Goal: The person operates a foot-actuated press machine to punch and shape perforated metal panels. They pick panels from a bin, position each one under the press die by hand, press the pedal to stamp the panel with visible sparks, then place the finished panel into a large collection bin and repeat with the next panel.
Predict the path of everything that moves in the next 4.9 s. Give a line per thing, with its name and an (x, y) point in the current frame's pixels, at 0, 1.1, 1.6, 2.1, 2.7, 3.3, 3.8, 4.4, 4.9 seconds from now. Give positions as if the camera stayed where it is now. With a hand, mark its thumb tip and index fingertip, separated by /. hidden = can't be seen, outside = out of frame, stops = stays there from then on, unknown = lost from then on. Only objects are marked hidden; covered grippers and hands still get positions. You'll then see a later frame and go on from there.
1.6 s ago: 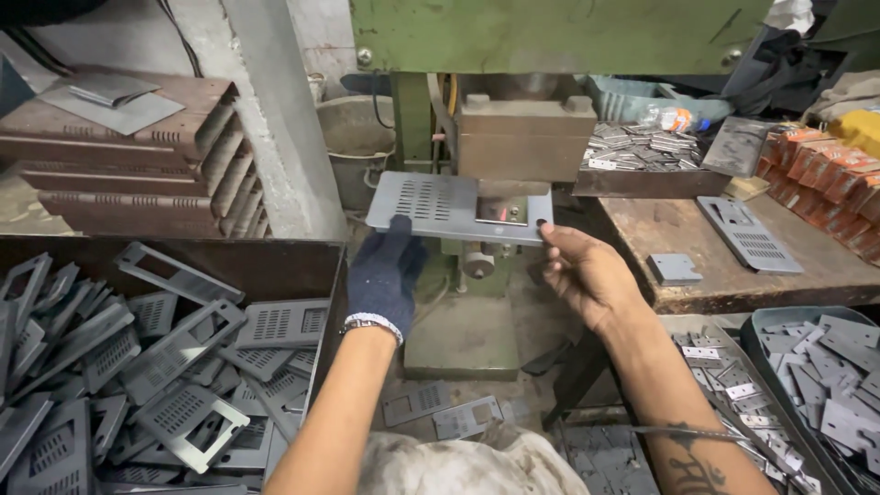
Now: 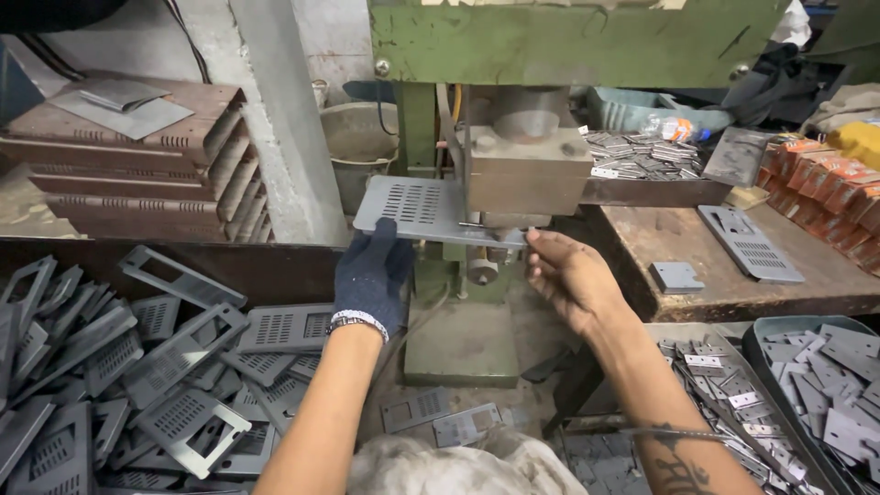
perforated grey metal panel: (443, 212) (442, 414) (478, 401) (515, 388) (557, 336) (551, 350) stops
small notched metal plate: (677, 274) (715, 280) (741, 258) (663, 299) (572, 379) (556, 393) (553, 387) stops
left hand: (385, 223)/(389, 211) (412, 400)/(424, 386) unknown
right hand: (536, 237)/(531, 238) (698, 290)/(752, 281) (718, 276)/(768, 268) (651, 340)/(711, 281) (567, 411)/(592, 328) (580, 373)/(580, 352) (576, 368)/(579, 355) stops

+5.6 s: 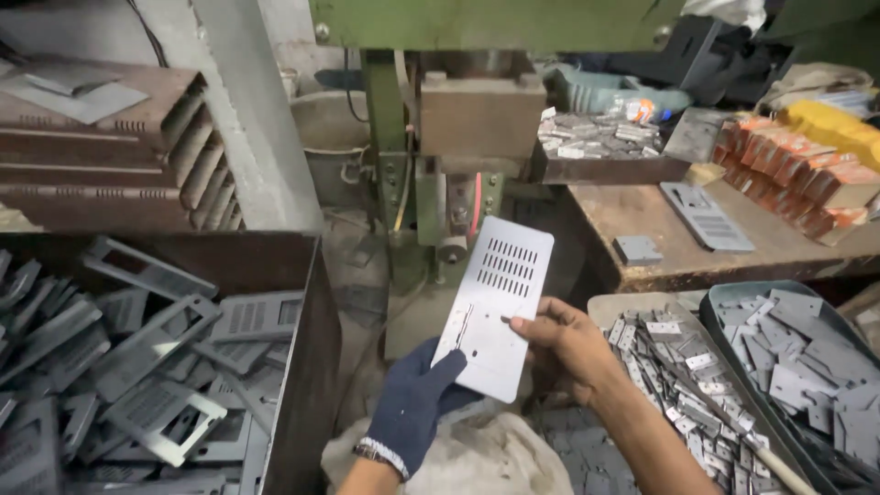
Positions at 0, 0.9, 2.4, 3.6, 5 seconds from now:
perforated grey metal panel: (494, 308) (496, 288) (511, 189) (475, 189) (472, 172)
small notched metal plate: (488, 338) (489, 321) (510, 210) (478, 201) (476, 182)
left hand: (456, 356)/(467, 341) (459, 337)/(467, 323) (479, 228)/(487, 219) (457, 220)/(463, 215) (461, 213)/(453, 184)
right hand: (516, 322)/(518, 315) (518, 304)/(519, 294) (536, 195)/(539, 195) (496, 179)/(508, 181) (494, 163)/(509, 169)

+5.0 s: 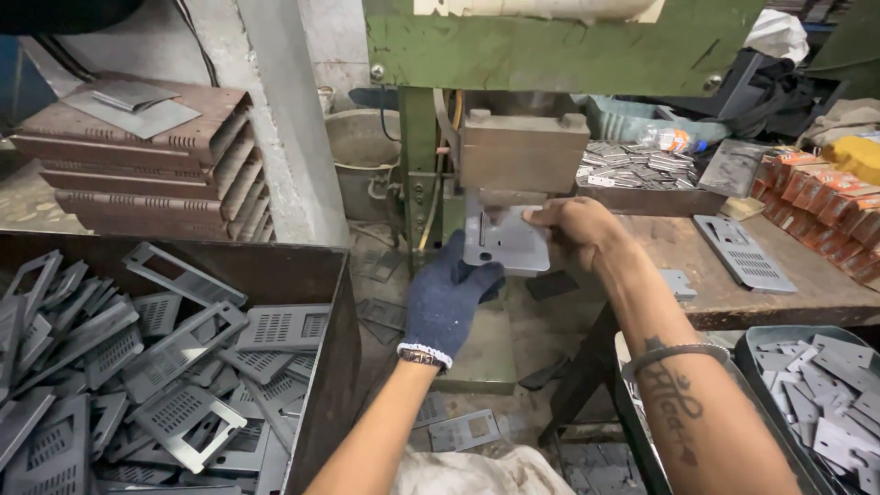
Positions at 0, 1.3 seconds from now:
perforated grey metal panel: (505, 223) (529, 248)
small notched metal plate: (509, 232) (530, 261)
left hand: (494, 267)/(486, 235) (501, 315)/(476, 262)
right hand: (526, 212)/(541, 219) (561, 241)/(553, 236)

